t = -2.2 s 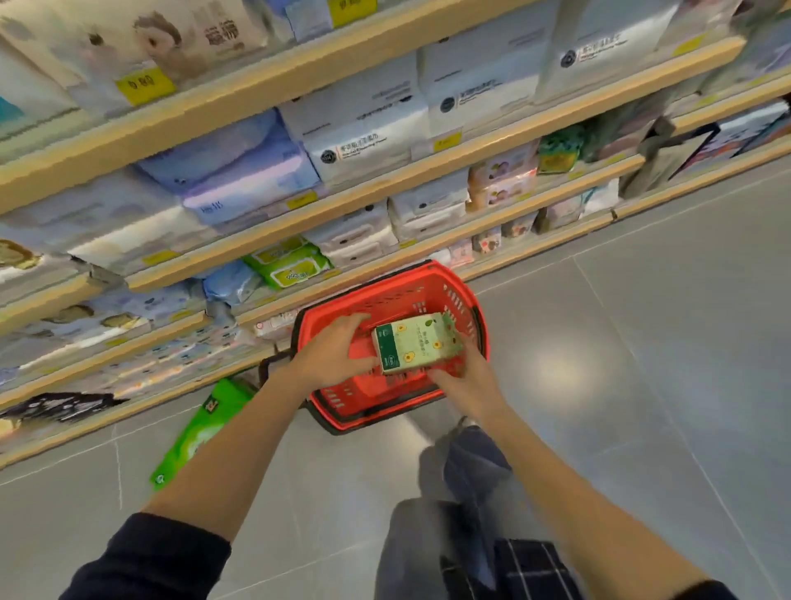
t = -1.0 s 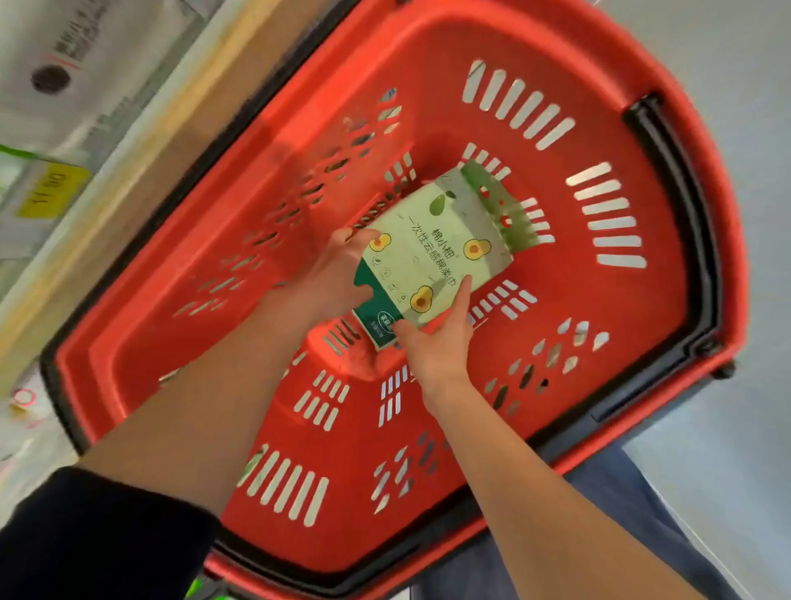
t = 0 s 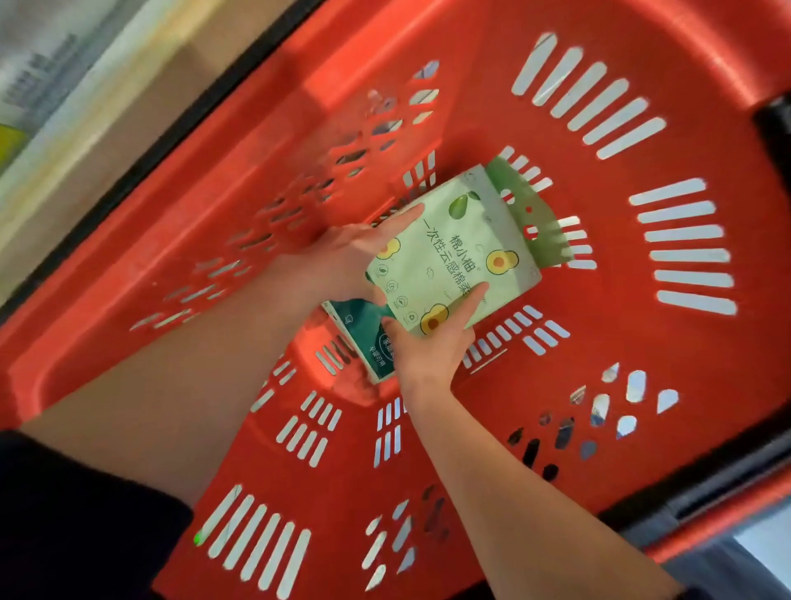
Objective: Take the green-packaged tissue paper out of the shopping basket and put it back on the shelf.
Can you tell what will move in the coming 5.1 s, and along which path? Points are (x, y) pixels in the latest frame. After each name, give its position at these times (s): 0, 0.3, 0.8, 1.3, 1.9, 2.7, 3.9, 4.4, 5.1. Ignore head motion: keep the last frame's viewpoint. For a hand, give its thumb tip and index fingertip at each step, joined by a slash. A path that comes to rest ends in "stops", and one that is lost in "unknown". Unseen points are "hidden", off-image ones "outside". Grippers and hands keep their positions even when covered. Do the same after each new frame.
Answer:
left hand: (386, 298)/(418, 201) (374, 322)/(421, 202) unknown
right hand: (386, 318)/(482, 278) (387, 343)/(506, 272) unknown

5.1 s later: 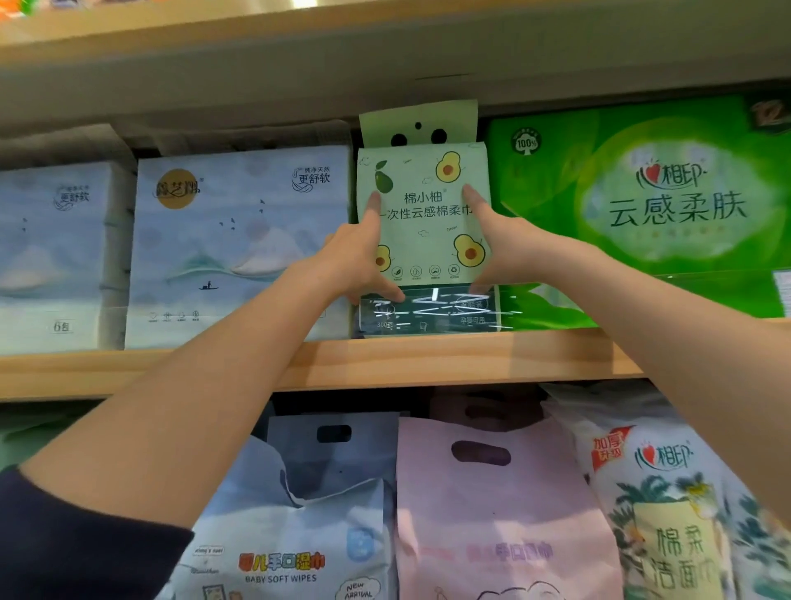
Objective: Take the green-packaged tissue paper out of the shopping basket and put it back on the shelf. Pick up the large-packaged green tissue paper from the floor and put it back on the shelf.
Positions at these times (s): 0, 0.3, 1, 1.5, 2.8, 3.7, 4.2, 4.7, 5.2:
small light-green avocado-print tissue pack: (426, 223) (424, 220) (391, 233) stops
left hand: (406, 299)/(372, 189) (403, 291)/(368, 195) (208, 315)/(220, 285) unknown
right hand: (469, 292)/(469, 180) (461, 282)/(475, 181) (359, 309)/(364, 245) unknown

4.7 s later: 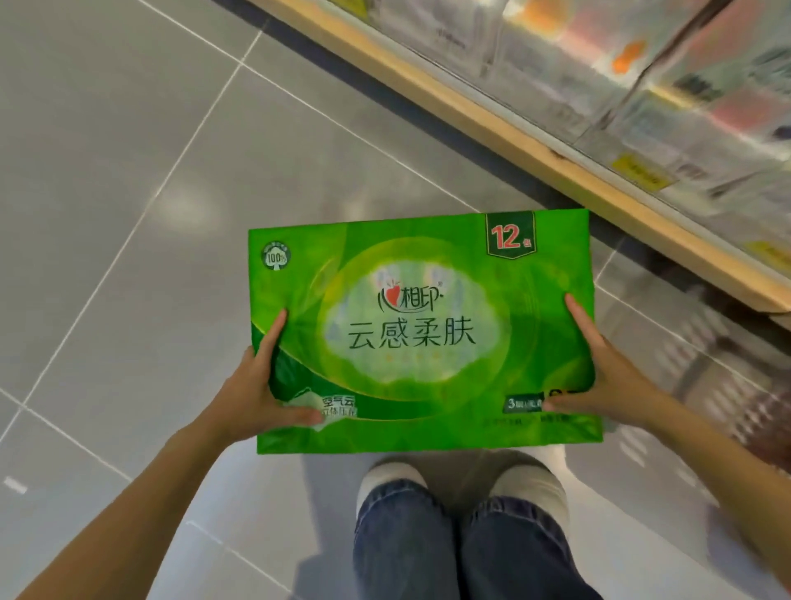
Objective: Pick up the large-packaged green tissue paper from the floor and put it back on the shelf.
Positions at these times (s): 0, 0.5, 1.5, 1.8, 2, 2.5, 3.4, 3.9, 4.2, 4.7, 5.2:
left hand: (325, 416)/(282, 306) (308, 424)/(264, 294) unknown

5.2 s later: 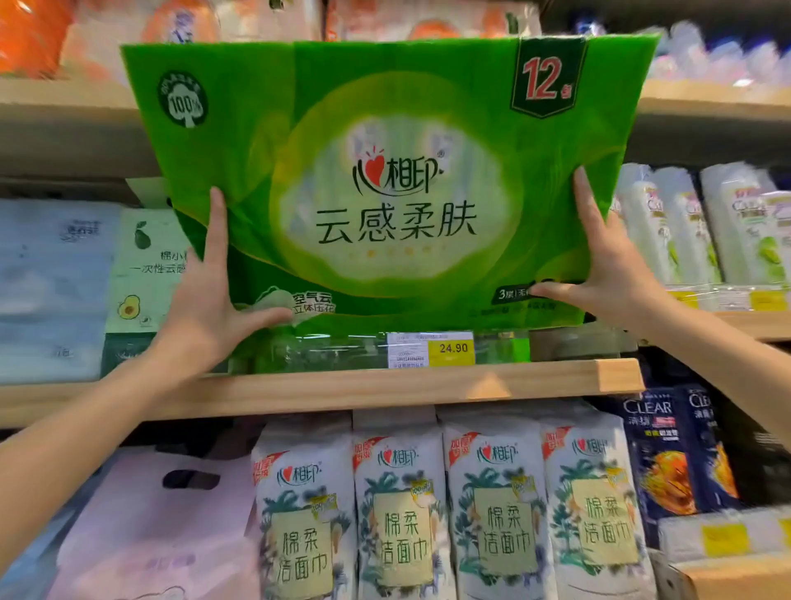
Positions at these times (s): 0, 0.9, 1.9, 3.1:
large bright-green 12-pack of tissues: (393, 204) (409, 239) (407, 237) (403, 263)
left hand: (300, 308)/(207, 176) (275, 271)/(230, 208) (358, 189)/(300, 85) (344, 228)/(314, 165)
right hand: (525, 284)/(583, 161) (521, 270)/(564, 209) (448, 177)/(488, 94) (442, 211)/(458, 163)

